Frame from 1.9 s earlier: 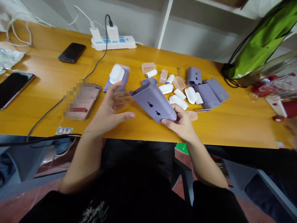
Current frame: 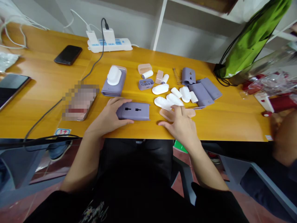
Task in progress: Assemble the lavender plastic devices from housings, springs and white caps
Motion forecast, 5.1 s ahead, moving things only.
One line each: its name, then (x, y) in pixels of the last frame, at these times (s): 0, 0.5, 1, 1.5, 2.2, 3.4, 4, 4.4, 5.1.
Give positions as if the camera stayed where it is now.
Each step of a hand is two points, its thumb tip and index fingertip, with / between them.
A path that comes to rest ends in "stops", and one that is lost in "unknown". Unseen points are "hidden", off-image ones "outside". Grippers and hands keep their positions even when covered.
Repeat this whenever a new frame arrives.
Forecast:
lavender plastic housing: (133, 111) (130, 107) (131, 104) (132, 108) (132, 108) (132, 108) (135, 109) (138, 110) (145, 109)
white roller head: (176, 92) (176, 92) (169, 94) (152, 105) (153, 106) (151, 105) (154, 105) (154, 105) (153, 102)
left hand: (134, 120)/(131, 101) (133, 117)/(128, 95) (134, 116)/(124, 93) (135, 118)/(127, 98) (134, 118)/(128, 98) (134, 119)/(128, 99) (135, 120)/(132, 99) (141, 122)/(139, 98) (138, 117)/(153, 102)
right hand: (159, 121)/(170, 110) (176, 89)/(176, 92) (168, 84)/(168, 92) (145, 101)/(152, 101) (148, 100)/(151, 104) (148, 98)/(148, 95) (147, 94)/(151, 97) (148, 93)/(145, 98) (153, 98)/(149, 99)

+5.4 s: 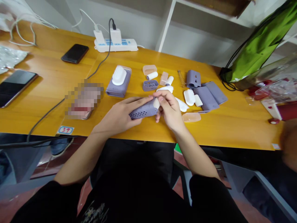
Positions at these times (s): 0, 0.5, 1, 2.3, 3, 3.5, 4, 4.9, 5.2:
lavender plastic housing: (143, 110) (138, 113) (140, 112) (133, 118) (131, 117) (132, 117) (135, 117) (137, 116) (138, 116)
white roller head: (156, 103) (155, 109) (156, 109) (154, 114) (159, 115) (161, 104) (154, 107) (154, 104) (153, 103)
left hand: (140, 116)/(153, 97) (143, 122)/(152, 100) (142, 122)/(148, 103) (142, 117)/(146, 103) (139, 114)/(144, 100) (139, 116)/(144, 102) (142, 118)/(149, 99) (145, 122)/(148, 100) (147, 121)/(149, 100)
right hand: (156, 94)/(152, 96) (153, 115)/(152, 105) (156, 114)/(153, 106) (155, 114)/(153, 104) (164, 120)/(158, 115) (160, 108)/(155, 103) (151, 112)/(150, 110) (151, 109)/(148, 103) (150, 108)/(148, 101)

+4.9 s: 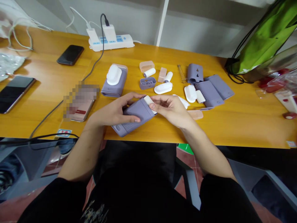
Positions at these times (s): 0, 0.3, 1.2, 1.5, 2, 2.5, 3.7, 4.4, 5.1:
lavender plastic housing: (134, 116) (134, 117) (132, 116) (136, 115) (137, 110) (133, 114) (125, 101) (125, 80) (124, 82)
white roller head: (150, 103) (149, 103) (151, 108) (149, 112) (150, 108) (149, 111) (133, 86) (129, 68) hidden
small translucent pink cap: (162, 74) (162, 74) (162, 74) (162, 74) (162, 75) (153, 113) (133, 85) (129, 66) hidden
left hand: (141, 122)/(145, 99) (143, 122)/(146, 99) (142, 115)/(146, 99) (138, 125)/(143, 103) (139, 120)/(146, 99) (135, 122)/(139, 103) (112, 103)/(113, 85) (116, 93)/(111, 85) (146, 61)/(140, 52)
right hand: (145, 109)/(144, 103) (145, 108)/(144, 101) (148, 110)/(147, 100) (155, 105)/(152, 95) (158, 81)/(160, 68) (148, 125)/(146, 105) (124, 122)/(124, 98) (130, 94)/(127, 77) (215, 71)/(212, 70)

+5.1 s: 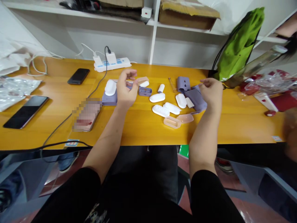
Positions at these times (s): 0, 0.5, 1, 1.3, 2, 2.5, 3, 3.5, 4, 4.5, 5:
lavender plastic housing: (183, 84) (181, 83) (146, 113) (137, 122) (138, 123) (138, 128) (138, 125) (138, 122) (139, 122) (137, 122) (138, 128)
left hand: (140, 78)/(135, 71) (143, 83)/(140, 79) (144, 126)/(138, 94) (138, 128)/(137, 110) (137, 132)/(136, 110) (137, 136)/(133, 107) (136, 131)/(133, 107) (136, 132)/(133, 106) (136, 135)/(139, 111) (134, 127)/(136, 108) (139, 95)/(141, 89)
right hand: (197, 81)/(196, 80) (177, 85)/(188, 78) (152, 122)/(150, 108) (144, 127)/(140, 114) (172, 88)/(174, 80) (171, 91)/(175, 80) (172, 90)/(173, 81) (174, 91)/(173, 82) (176, 91)/(173, 85) (181, 89)/(179, 81) (185, 94)/(182, 84)

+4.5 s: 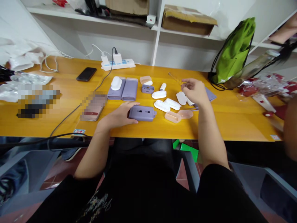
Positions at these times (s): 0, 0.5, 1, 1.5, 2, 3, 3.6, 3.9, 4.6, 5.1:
lavender plastic housing: (142, 113) (133, 112) stops
long metal spring: (176, 79) (179, 82) (180, 79) (182, 79) (170, 86) (168, 115) (175, 112) (176, 112) (162, 124) (159, 123)
lavender oval base cap: (148, 89) (148, 89) (147, 92) (145, 97) (147, 103) (147, 112) (146, 116) (147, 119) stops
left hand: (137, 122)/(140, 104) (143, 92)/(145, 87) (145, 96)/(144, 95) (148, 105)/(149, 87) (151, 112)/(146, 92) (151, 118)/(143, 101) (150, 123)/(144, 111) (151, 125)/(147, 112) stops
right hand: (183, 88)/(180, 81) (186, 93)/(184, 84) (182, 93)/(181, 86) (160, 95)/(162, 87) (151, 108)/(154, 98) (157, 115)/(158, 112) (168, 112)/(169, 107) (170, 114)/(172, 106) (158, 124)/(155, 121) (156, 123)/(155, 118)

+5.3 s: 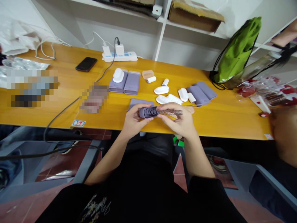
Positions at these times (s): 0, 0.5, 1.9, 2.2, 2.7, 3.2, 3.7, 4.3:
left hand: (155, 119)/(150, 107) (155, 119)/(150, 107) (149, 116)/(150, 108) stops
right hand: (158, 116)/(158, 111) (159, 115)/(157, 111) (150, 114)/(150, 111) (150, 114)/(149, 109) (150, 112)/(151, 109) (151, 113)/(151, 110) stops

